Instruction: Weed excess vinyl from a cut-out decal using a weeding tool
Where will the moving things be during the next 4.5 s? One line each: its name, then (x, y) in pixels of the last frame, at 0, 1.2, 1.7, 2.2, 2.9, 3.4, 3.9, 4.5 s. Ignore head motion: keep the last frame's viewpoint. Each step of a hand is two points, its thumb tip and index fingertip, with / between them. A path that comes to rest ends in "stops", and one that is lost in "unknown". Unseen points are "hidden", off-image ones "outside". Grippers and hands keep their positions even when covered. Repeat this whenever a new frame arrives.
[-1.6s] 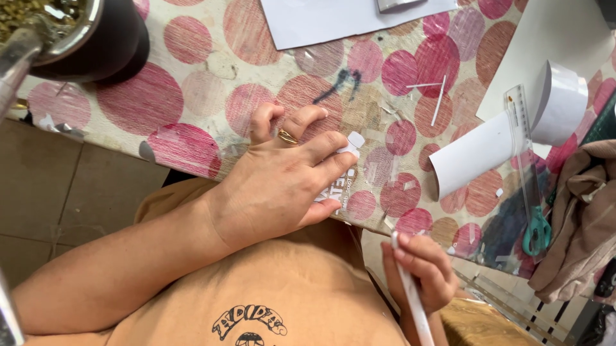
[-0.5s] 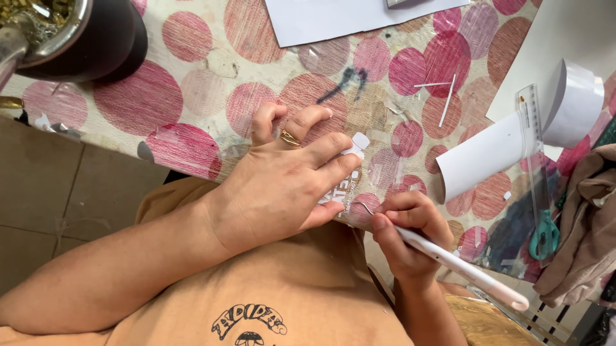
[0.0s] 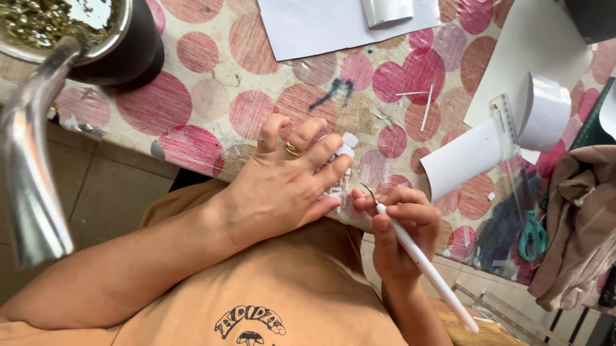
white weeding tool with metal hook: (422, 259) (436, 243) (442, 232) (438, 233) (448, 242) (423, 249) (416, 256) (423, 244)
left hand: (338, 203)/(346, 154) (360, 185)/(360, 162) (337, 183)/(325, 183) (210, 226)/(194, 219) (308, 219)/(329, 208) (308, 216)/(329, 205) (308, 212)/(327, 208) (307, 209)/(327, 208)
right hand: (384, 220)/(395, 214) (401, 209)/(408, 201) (418, 204)/(415, 201) (411, 206)/(407, 201) (411, 215)/(415, 212) (362, 209)/(380, 220) (356, 211)/(377, 221) (363, 206)/(381, 221)

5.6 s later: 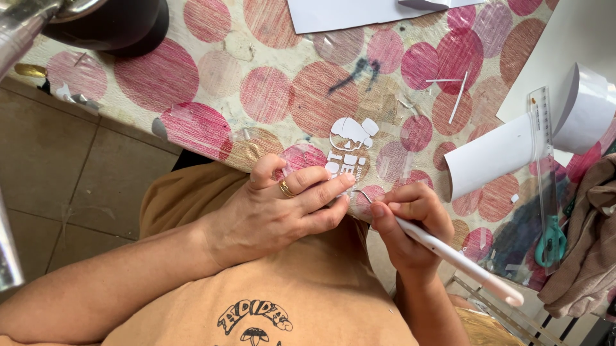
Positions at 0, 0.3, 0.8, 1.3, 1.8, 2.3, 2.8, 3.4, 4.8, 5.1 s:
white weeding tool with metal hook: (440, 249) (441, 249) (469, 269) (437, 276) (441, 251) (433, 256) (440, 253) (438, 255) (444, 254) (443, 252)
left hand: (317, 202)/(343, 202) (315, 203)/(341, 201) (314, 208)/(337, 203) (313, 206)/(338, 204) (308, 198)/(340, 201) (309, 197)/(342, 200) (307, 198)/(340, 202) stops
right hand: (376, 205)/(396, 219) (378, 205)/(397, 220) (422, 219)/(428, 231) (386, 226)/(398, 225) (381, 210)/(395, 218) (375, 212)/(393, 218) (380, 213)/(396, 219) (375, 214)/(391, 218) (383, 213)/(397, 217) (382, 212)/(398, 217)

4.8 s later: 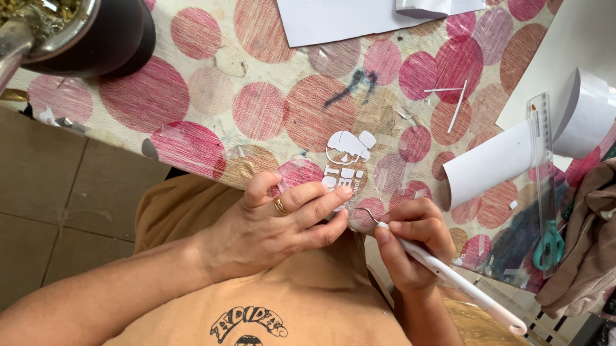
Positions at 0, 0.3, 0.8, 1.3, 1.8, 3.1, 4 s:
white weeding tool with metal hook: (444, 271) (442, 269) (444, 302) (441, 293) (428, 277) (405, 281) (417, 285)
left hand: (302, 216)/(339, 217) (302, 217)/(339, 216) (317, 231)/(337, 217) (318, 226)/(335, 224) (312, 219)/(338, 218) (310, 220)/(337, 216) (323, 227)/(336, 221)
right hand: (381, 228)/(396, 233) (380, 227)/(397, 232) (381, 250)/(399, 255) (384, 244)/(400, 247) (371, 235)/(387, 239) (363, 237)/(377, 244) (360, 257)/(377, 252)

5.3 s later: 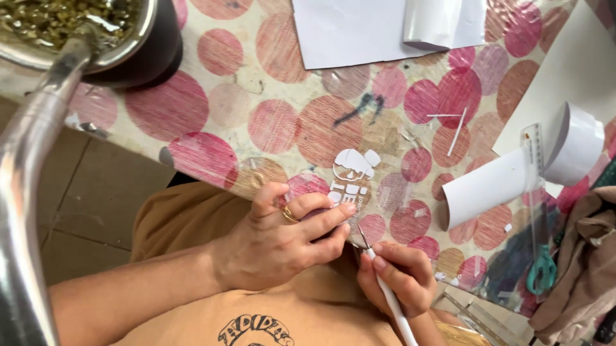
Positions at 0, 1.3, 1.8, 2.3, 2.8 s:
white weeding tool with metal hook: (391, 298) (433, 316) (432, 316) (438, 293) (439, 287)
left hand: (327, 234)/(342, 235) (343, 257)/(343, 234) (327, 245)/(343, 233) (343, 260)/(344, 235) (342, 255)/(342, 234)
right hand: (366, 258)/(377, 262) (398, 268)/(410, 277) (385, 273)/(400, 274) (389, 238)/(404, 246) (394, 228)/(407, 237)

